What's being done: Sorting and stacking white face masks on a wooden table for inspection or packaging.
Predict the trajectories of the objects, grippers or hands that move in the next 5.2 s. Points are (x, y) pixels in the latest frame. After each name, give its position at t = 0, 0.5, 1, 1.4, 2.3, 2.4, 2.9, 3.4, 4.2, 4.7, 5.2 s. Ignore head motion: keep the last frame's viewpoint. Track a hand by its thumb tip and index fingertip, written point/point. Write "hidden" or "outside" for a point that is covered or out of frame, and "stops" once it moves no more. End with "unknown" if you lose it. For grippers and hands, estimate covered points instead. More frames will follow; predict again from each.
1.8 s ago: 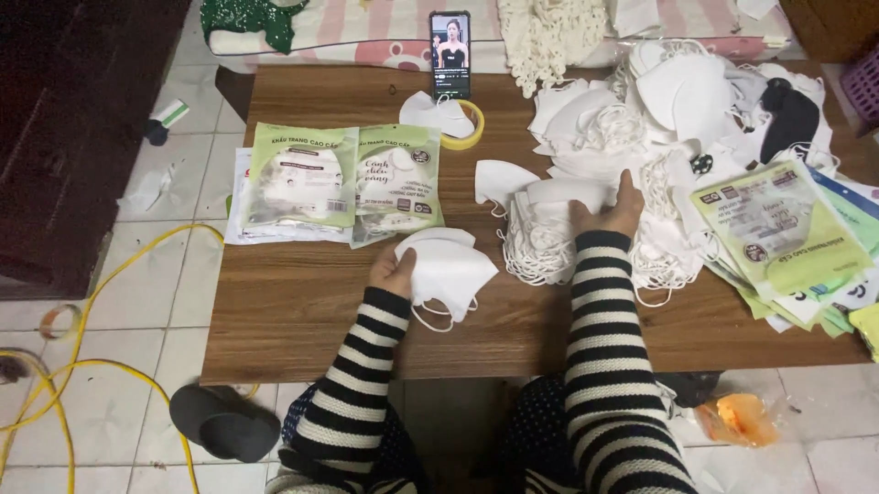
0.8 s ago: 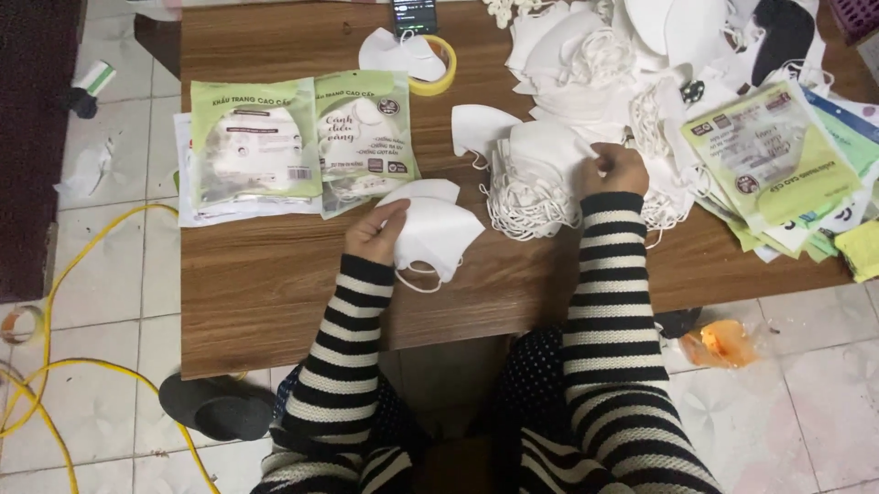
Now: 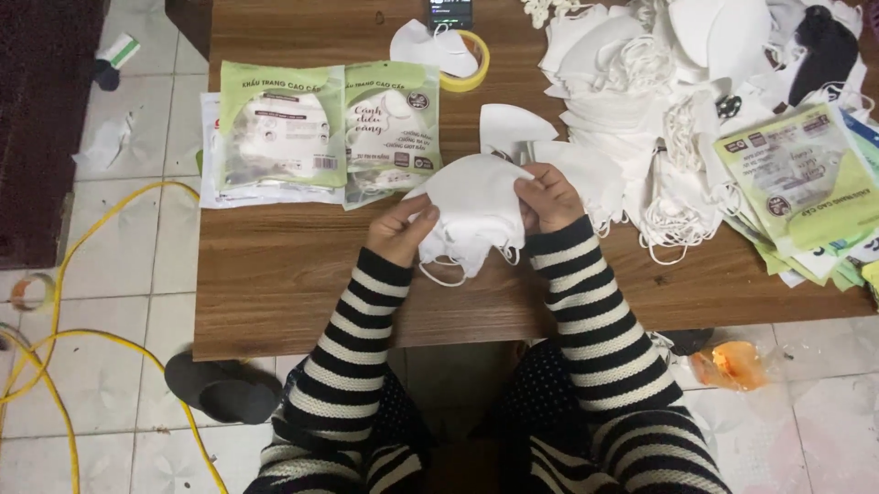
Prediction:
stack of white face masks: (453, 247) (454, 268) (443, 254) (455, 229) (454, 233) (454, 233) (441, 230) (451, 232) (458, 226) (461, 222) (456, 230)
white face mask: (475, 200) (470, 225) (465, 202) (464, 218) hidden hidden hidden hidden hidden hidden hidden
white face mask: hidden hidden hidden hidden (570, 172) (570, 172) (542, 181) (468, 221) (464, 215) (464, 211) hidden
left hand: (435, 209)/(434, 195) (432, 219)/(432, 218) (411, 201)/(417, 202) (410, 201)/(415, 202) (421, 213)/(403, 178) (419, 220)/(415, 196) (427, 217)/(422, 206) (419, 207)/(423, 202) (418, 207)/(425, 210) (414, 204)/(422, 209) (433, 218)/(412, 178)
right hand: (523, 179)/(526, 168) (484, 220)/(491, 203) (505, 182)/(510, 176) (490, 202)/(496, 196) (574, 177)/(619, 149) (577, 179)/(616, 147) (586, 160)/(594, 156) (501, 192)/(505, 173) (512, 181)/(508, 174) (515, 182)/(512, 178) (594, 161)/(609, 155)

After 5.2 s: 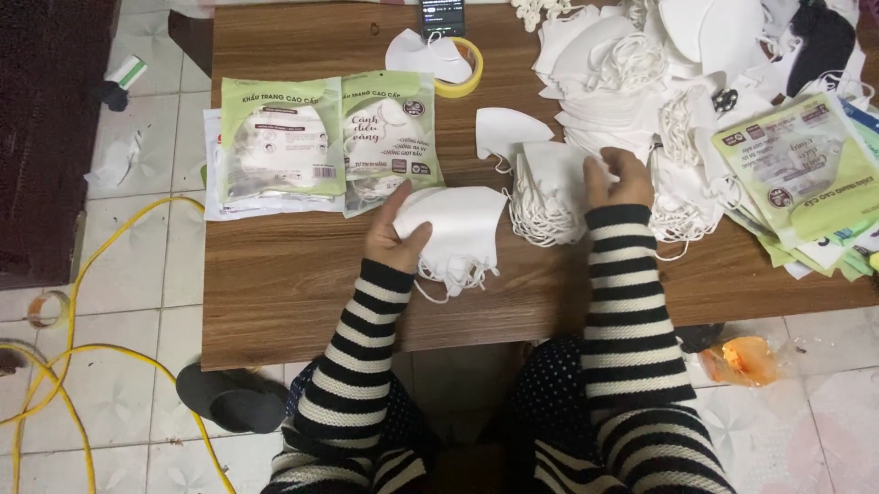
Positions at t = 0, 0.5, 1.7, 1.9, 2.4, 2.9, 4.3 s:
white face mask: hidden (556, 175) (459, 208) (448, 229) hidden hidden hidden
white face mask: hidden hidden hidden hidden hidden (582, 169) (600, 151)
left hand: (430, 222)/(408, 183) (433, 230)/(438, 218) (436, 220)/(426, 211) stops
right hand: (590, 161)/(605, 154) (567, 183)/(597, 158) (488, 224)/(497, 202) (468, 243)/(473, 223) (569, 186)/(605, 167) (570, 183)/(622, 146) (612, 148)/(615, 147)

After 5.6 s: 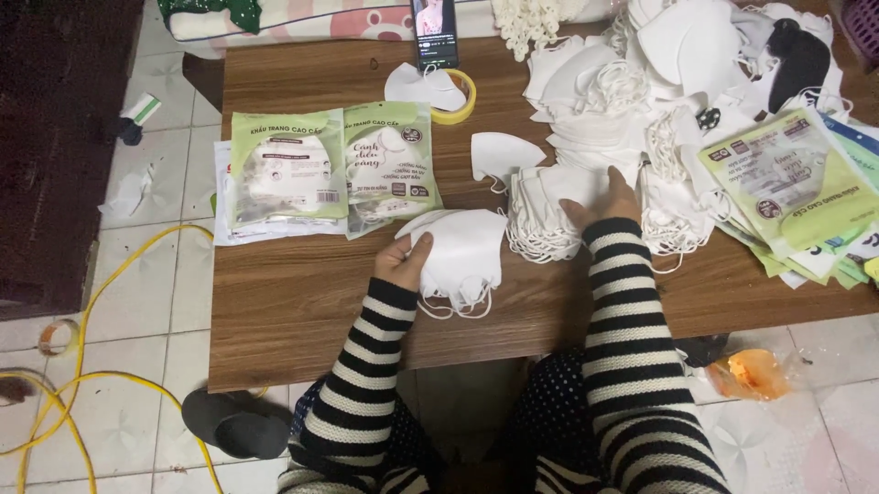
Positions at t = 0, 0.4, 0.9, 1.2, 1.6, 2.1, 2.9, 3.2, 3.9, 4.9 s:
white face mask: hidden hidden (557, 193) (536, 198) (459, 239) (459, 245) hidden hidden hidden hidden
small bunch of white face masks: hidden hidden hidden hidden hidden hidden hidden hidden (560, 199) (466, 248)
left hand: (427, 234)/(430, 235) (429, 237)/(432, 235) (429, 238)/(431, 236) (426, 235)/(428, 235) (416, 231)/(427, 239) (423, 231)/(427, 236) (438, 239)/(433, 238) (440, 243)/(427, 223) (441, 250)/(448, 240) (422, 232)/(430, 233)
right hand: (565, 201)/(610, 170) (582, 197)/(623, 159) (578, 193)/(616, 162) (563, 189)/(580, 161) (481, 226)/(488, 201) (478, 236)/(481, 214) (561, 206)/(605, 170) (587, 179)/(628, 150) (594, 189)/(591, 183) (499, 225)/(493, 213)

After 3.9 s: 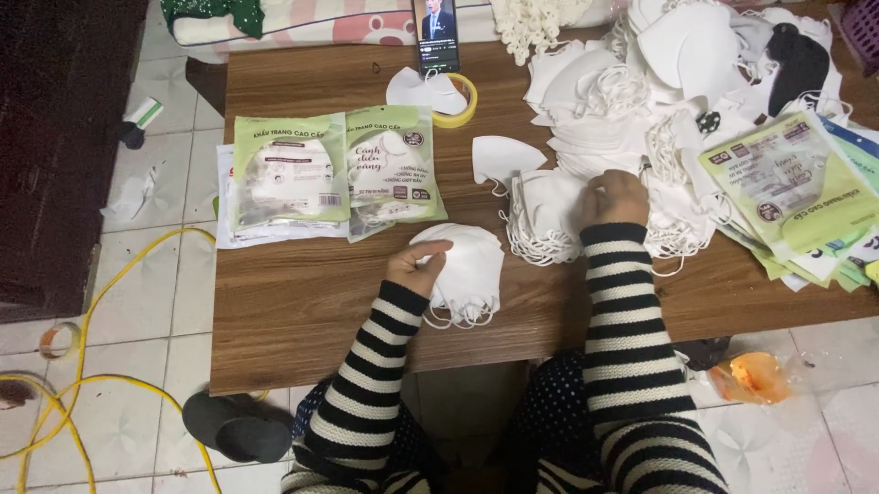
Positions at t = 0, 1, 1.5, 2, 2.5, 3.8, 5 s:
stack of white face masks: (463, 272) (459, 265) (459, 265) (456, 276) (462, 275) (455, 293) (455, 293)
small bunch of white face masks: (560, 200) (466, 250) (463, 249) (475, 240) (521, 223) (440, 230) (454, 254)
left hand: (442, 252)/(449, 242) (423, 234)/(430, 235) (415, 232)/(422, 231) (419, 227)/(427, 228) (440, 245)/(442, 241) (403, 225)/(407, 213) (425, 237)/(425, 228)
right hand: (594, 191)/(591, 185) (500, 226)/(494, 214) (511, 245)/(491, 213) (543, 229)/(527, 197) (560, 213)/(553, 190) (535, 140)/(542, 137) (476, 246)/(478, 243)

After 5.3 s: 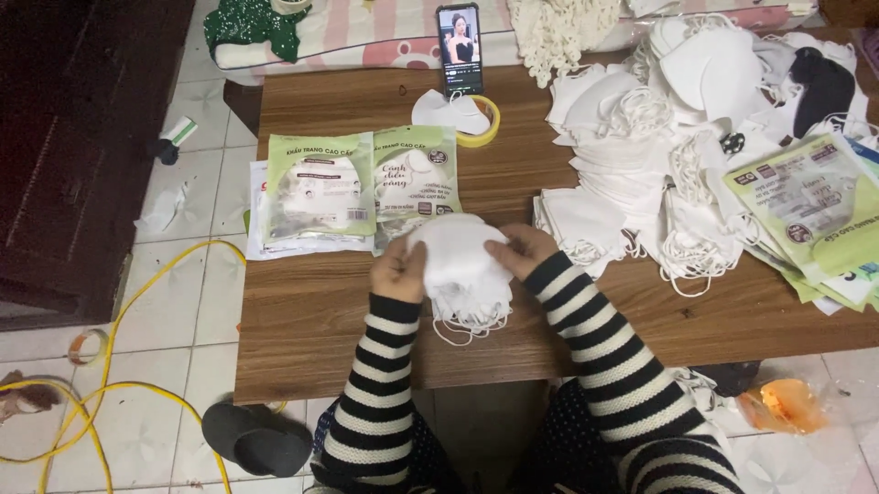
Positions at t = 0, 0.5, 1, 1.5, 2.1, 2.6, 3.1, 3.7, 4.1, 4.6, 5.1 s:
stack of white face masks: (471, 307) (468, 292) (533, 245) (568, 226) (571, 233) stops
small bunch of white face masks: (459, 252) (410, 233) (413, 237) (418, 238) (429, 245) (476, 269) (404, 225) (412, 229) (417, 235) (407, 231) (466, 277)
small folded white mask: hidden hidden (476, 266) (476, 266) (476, 266) (470, 263) (465, 260) (463, 285) (464, 284) (466, 284) (470, 269)
white face mask: hidden hidden hidden hidden (525, 234) (481, 264) hidden hidden hidden hidden hidden
left hand: (420, 239)/(420, 229) (375, 232)/(374, 219) (376, 233)/(375, 220) (381, 233)/(383, 222) (401, 234)/(403, 225) (446, 250)/(446, 239) (357, 231)/(330, 205) (374, 233)/(369, 219) (380, 238)/(378, 223) (381, 237)/(387, 223) (457, 254)/(454, 251)
right hand: (486, 244)/(497, 235) (471, 297)/(480, 242) (540, 250)/(562, 210) (576, 234)/(601, 204) (543, 215)/(550, 206) (495, 242)/(502, 238) (474, 290)/(483, 274) (474, 285)/(480, 253) (479, 282)/(485, 253) (476, 290)/(479, 278) (473, 276)/(485, 257)

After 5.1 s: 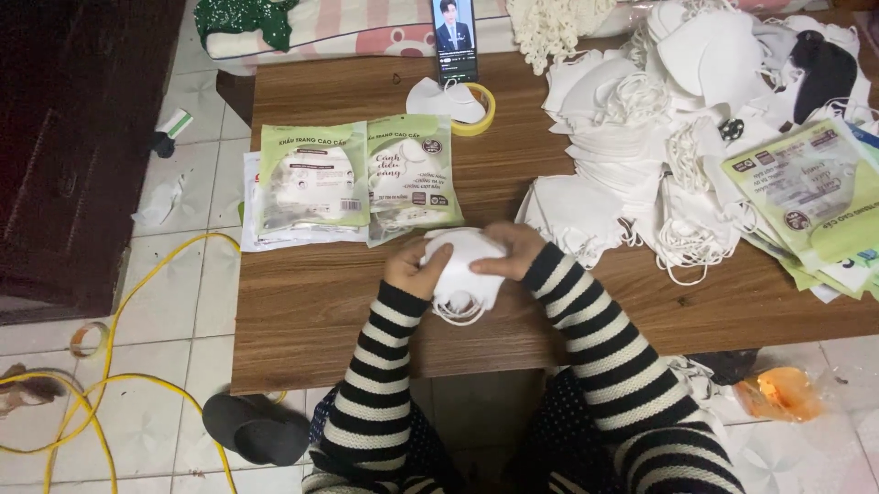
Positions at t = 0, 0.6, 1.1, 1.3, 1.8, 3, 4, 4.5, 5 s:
white face mask: hidden hidden hidden (563, 203) (578, 195) (461, 255) hidden hidden hidden
white face mask: hidden hidden hidden hidden hidden (567, 208) (554, 199) (476, 256) (474, 263)
left hand: (453, 246)/(451, 243) (429, 236)/(435, 241) (422, 235)/(434, 242) (424, 235)/(435, 241) (424, 235)/(431, 240) (423, 236)/(434, 243) (423, 235)/(432, 241) (429, 237)/(438, 241) (439, 241)/(443, 249)
right hand: (471, 268)/(483, 249) (556, 218)/(599, 185) (557, 218)/(599, 179) (557, 218)/(598, 185) (586, 195)/(605, 172) (459, 256)/(473, 234) (568, 189)/(576, 182) (489, 238)/(496, 230) (496, 233)/(499, 223)

